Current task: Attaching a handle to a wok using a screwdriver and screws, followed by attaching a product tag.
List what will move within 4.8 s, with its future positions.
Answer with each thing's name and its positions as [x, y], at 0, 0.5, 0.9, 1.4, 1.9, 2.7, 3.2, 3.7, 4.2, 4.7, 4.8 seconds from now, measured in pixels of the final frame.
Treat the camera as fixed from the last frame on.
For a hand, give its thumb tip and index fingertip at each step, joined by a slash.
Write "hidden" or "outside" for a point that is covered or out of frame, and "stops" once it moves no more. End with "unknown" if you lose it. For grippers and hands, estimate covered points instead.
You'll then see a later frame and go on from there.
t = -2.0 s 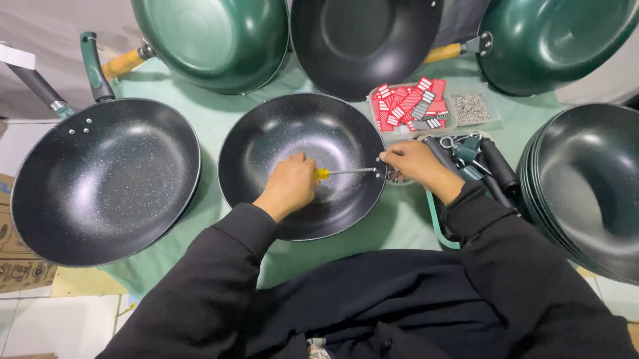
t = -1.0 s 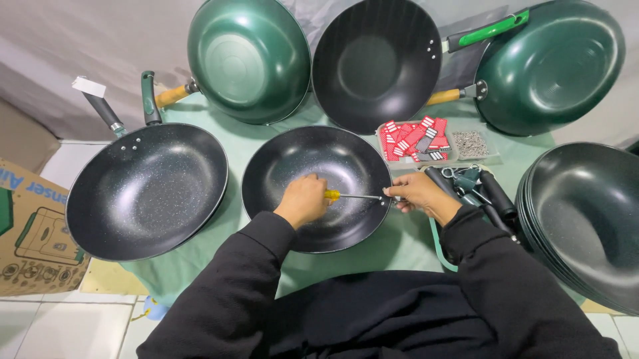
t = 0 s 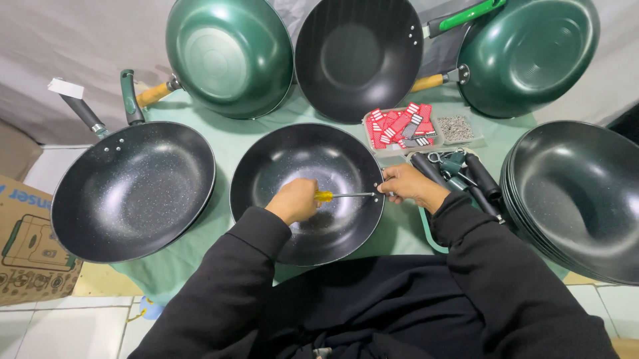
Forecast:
yellow-handled screwdriver: [332, 195] [330, 194] [331, 196] [330, 197] [330, 198] [329, 196] [329, 197] [329, 193] [326, 187] stops
black speckled wok without a handle: [308, 194] [305, 192] [306, 193] [304, 193] [305, 193] [305, 193] [305, 193] [305, 193] [301, 190] [300, 180] [300, 180]
left hand: [318, 206]/[311, 197] [316, 205]/[309, 194] [317, 206]/[309, 197] [321, 205]/[310, 203] [324, 208]/[313, 202] [321, 205]/[311, 201] [322, 205]/[310, 202] [318, 205]/[312, 194] [313, 196]/[307, 183] stops
right hand: [381, 189]/[380, 186] [379, 185]/[379, 183] [379, 187]/[380, 184] [376, 188]/[378, 185] [376, 187]/[379, 181] [376, 188]/[377, 183] [376, 187]/[375, 182] [376, 186]/[374, 180] [372, 181]/[374, 173] [368, 176]/[373, 168] [368, 176]/[372, 168]

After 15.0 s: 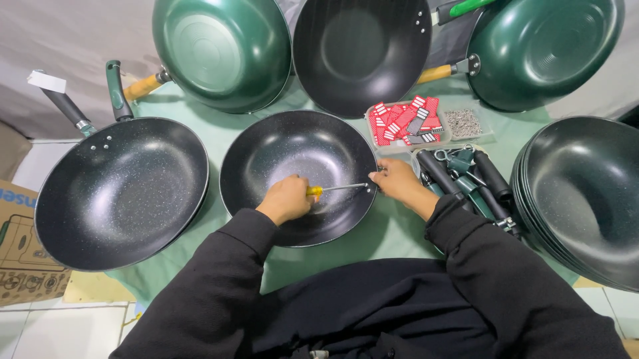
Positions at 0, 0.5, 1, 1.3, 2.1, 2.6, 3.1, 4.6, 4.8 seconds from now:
right hand: [373, 176]/[377, 167] [373, 176]/[377, 167] [374, 175]/[379, 166] [372, 176]/[377, 167] [373, 176]/[379, 165] [372, 176]/[376, 167] [372, 176]/[377, 167] [379, 190]/[381, 171] [381, 190]/[382, 174]

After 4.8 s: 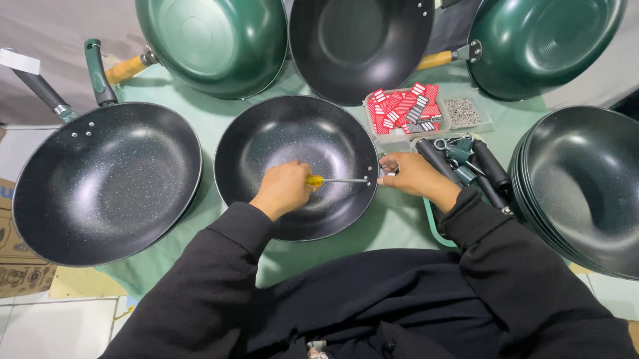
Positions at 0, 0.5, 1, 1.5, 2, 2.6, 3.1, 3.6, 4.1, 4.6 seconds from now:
left hand: [309, 189]/[305, 179] [310, 191]/[306, 181] [314, 192]/[308, 181] [310, 191]/[306, 180] [311, 190]/[306, 179] [313, 189]/[309, 176] [311, 198]/[303, 185] stops
right hand: [380, 180]/[381, 164] [388, 178]/[394, 167] [393, 168]/[397, 166] [383, 180]/[381, 163] [374, 185]/[374, 163] [372, 184]/[368, 174] stops

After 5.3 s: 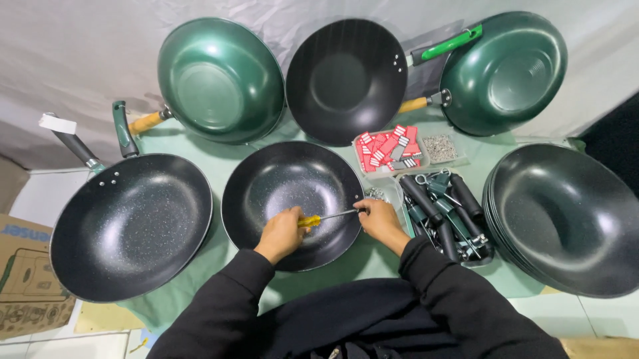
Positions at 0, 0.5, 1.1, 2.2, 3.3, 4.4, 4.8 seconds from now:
left hand: [306, 231]/[300, 220] [306, 228]/[301, 217] [306, 223]/[300, 215] [306, 216]/[298, 212] [305, 218]/[298, 212] [307, 220]/[300, 212] [303, 223]/[299, 212]

